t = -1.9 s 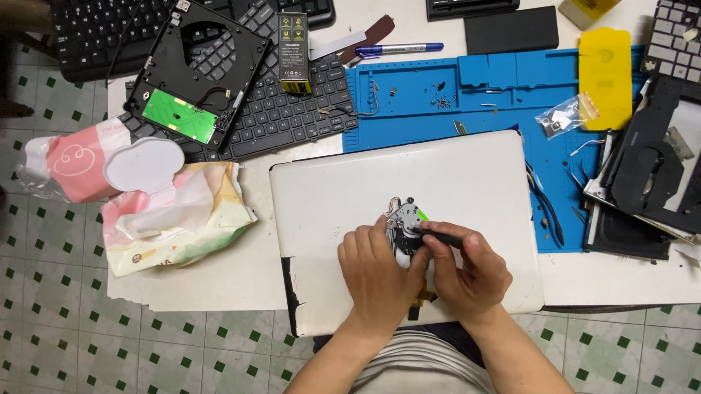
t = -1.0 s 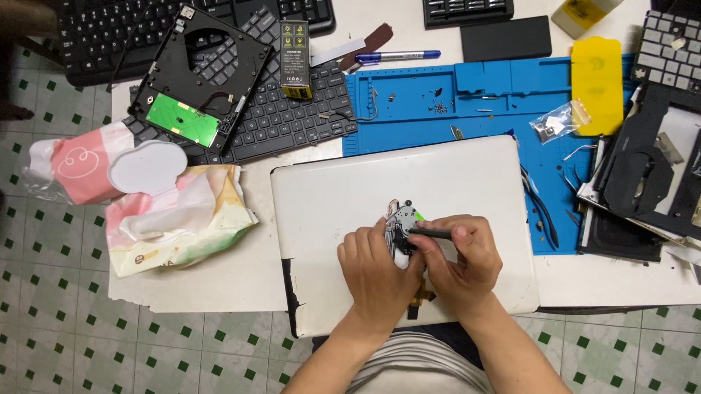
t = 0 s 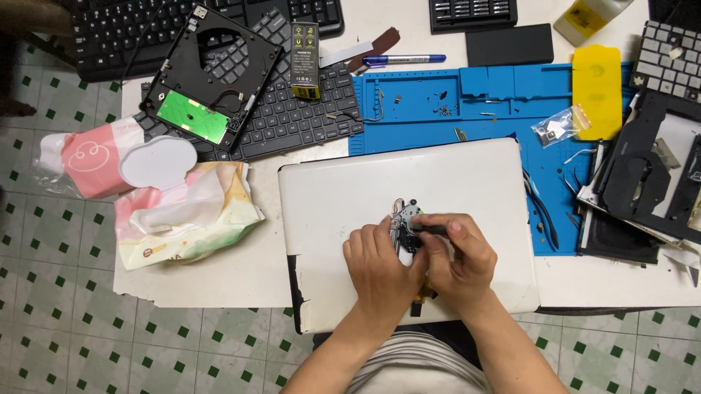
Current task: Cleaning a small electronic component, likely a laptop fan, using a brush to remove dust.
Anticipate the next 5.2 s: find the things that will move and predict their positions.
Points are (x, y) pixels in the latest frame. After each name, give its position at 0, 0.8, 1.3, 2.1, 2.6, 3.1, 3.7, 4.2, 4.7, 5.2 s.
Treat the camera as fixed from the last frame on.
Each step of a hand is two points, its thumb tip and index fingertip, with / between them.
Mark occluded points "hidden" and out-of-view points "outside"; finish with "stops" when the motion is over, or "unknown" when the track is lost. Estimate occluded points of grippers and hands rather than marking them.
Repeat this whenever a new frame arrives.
small metal optical drive mechanism: (409, 228) (421, 234) (394, 237) stops
black precision screwdriver: (434, 229) (522, 249) (524, 259) (510, 255) (507, 257) (504, 258) (503, 259) (502, 260) (501, 261) (494, 259)
left hand: (429, 237)/(390, 222) (456, 256)/(396, 214) (380, 238)/(396, 215) (358, 246)/(397, 215) (363, 246)/(397, 216) stops
right hand: (424, 228)/(449, 219) (516, 250)/(581, 235) (527, 265)/(573, 245) (509, 259)/(554, 239) (504, 259)/(549, 238) (501, 261)/(546, 240) (499, 262)/(544, 240) (498, 261)/(542, 242) (496, 263)/(541, 242) (493, 262)/(530, 234)

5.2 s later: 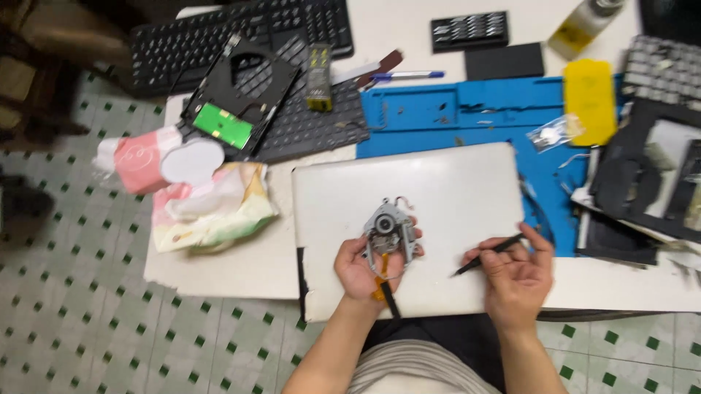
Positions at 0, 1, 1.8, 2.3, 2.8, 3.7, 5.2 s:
small metal optical drive mechanism: (389, 232) (406, 234) (400, 232) (400, 230) (398, 229) (390, 231) (394, 233)
black precision screwdriver: (490, 254) (486, 228) stops
white and dark blue toothbrush: (536, 208) (534, 198) (656, 28) (663, 32) (675, 41) (469, 263) (475, 261)
left hand: (364, 239)/(399, 212) (409, 255)/(403, 214) (387, 256)/(379, 226) (376, 248)/(376, 225) (385, 265)/(367, 226) stops
right hand: (487, 254)/(521, 227) (545, 215)/(548, 215) (672, 45)/(673, 59) (680, 45)/(676, 56) (685, 63)/(685, 54) (482, 276)/(478, 260) (501, 268)/(483, 253)

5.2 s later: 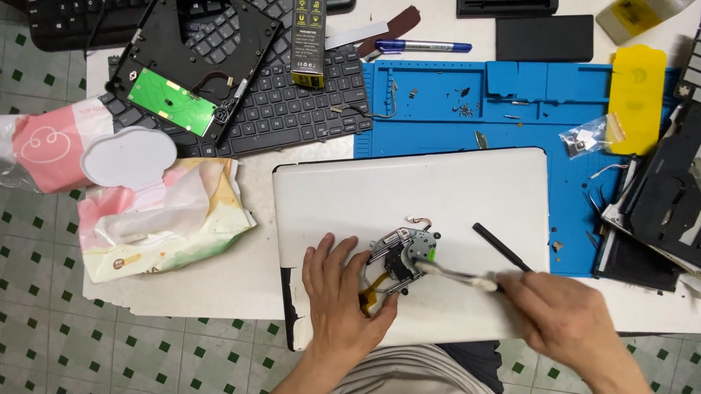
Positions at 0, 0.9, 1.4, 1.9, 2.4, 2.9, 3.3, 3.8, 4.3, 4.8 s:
white and dark blue toothbrush: (489, 286) (479, 288) (458, 300) (455, 309) (473, 307) (468, 298) (481, 276) (492, 288) (491, 297) (462, 283)
right hand: (518, 297)/(499, 278) (489, 302)/(486, 281) (470, 312)/(466, 292) (476, 324)/(463, 300) (487, 319)/(483, 299) (480, 314)/(476, 294) (492, 290)/(489, 274) (503, 304)/(501, 286) (504, 315)/(500, 294) (475, 299)/(474, 281)

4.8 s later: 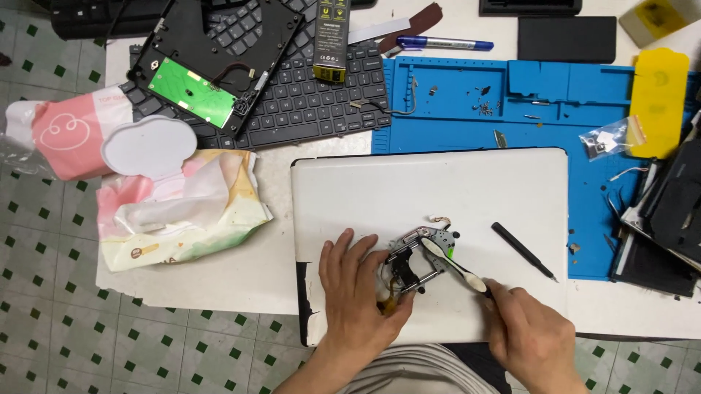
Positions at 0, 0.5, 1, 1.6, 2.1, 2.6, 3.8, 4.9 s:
white and dark blue toothbrush: (478, 283) (464, 291) (457, 296) (449, 295) (452, 294) (484, 288) (511, 302) (476, 317)
right hand: (491, 300)/(490, 281) (479, 308)/(474, 288) (473, 316)/(470, 292) (459, 311)/(462, 291) (459, 313)/(460, 294) (493, 310)/(493, 289) (524, 319)/(523, 300) (492, 336)/(488, 316)

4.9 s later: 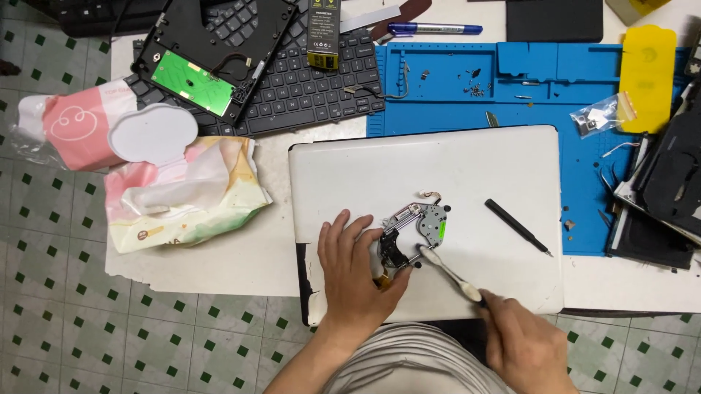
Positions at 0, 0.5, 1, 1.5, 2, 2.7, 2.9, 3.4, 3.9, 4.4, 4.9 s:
white and dark blue toothbrush: (472, 292) (466, 289) (461, 289) (477, 254) (493, 235) (484, 242) (481, 239) (486, 246) (483, 242) (494, 249) (502, 253)
left hand: (409, 266)/(381, 236) (408, 265)/(379, 235) (402, 263)/(384, 228) (400, 261)/(398, 252) (398, 258)/(398, 248) stops
right hand: (489, 310)/(484, 291) (480, 303)/(476, 287) (473, 304)/(474, 284) (509, 255)/(489, 244) (545, 233)/(509, 227) (534, 237)/(503, 233) (533, 235)/(496, 228) (537, 246)/(499, 241) (536, 238)/(497, 231) (546, 250)/(508, 241) (561, 256)/(516, 242)

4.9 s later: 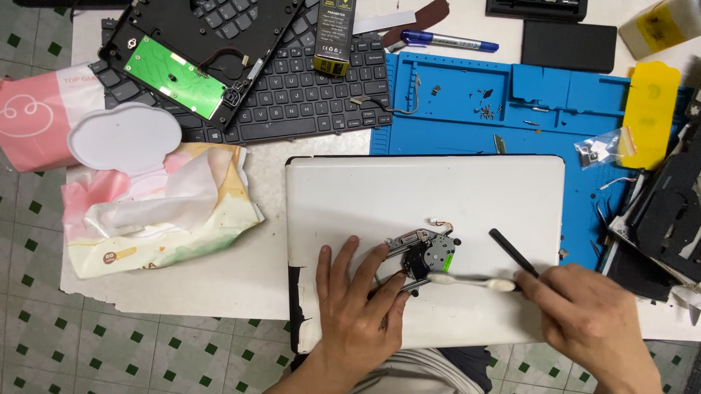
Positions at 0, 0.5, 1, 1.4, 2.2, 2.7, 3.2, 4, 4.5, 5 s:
white and dark blue toothbrush: (504, 285) (501, 286) (508, 286) (505, 280) (466, 281) (488, 252) (492, 243) (482, 242) (512, 262) (519, 279)
right hand: (562, 293)/(519, 276) (543, 290)/(516, 276) (559, 295)/(517, 279) (542, 290)/(513, 274) (498, 290)/(479, 276) (533, 248)/(507, 245) (525, 244)/(510, 230) (530, 246)/(500, 230) (529, 279)/(528, 264) (539, 295)/(535, 286)

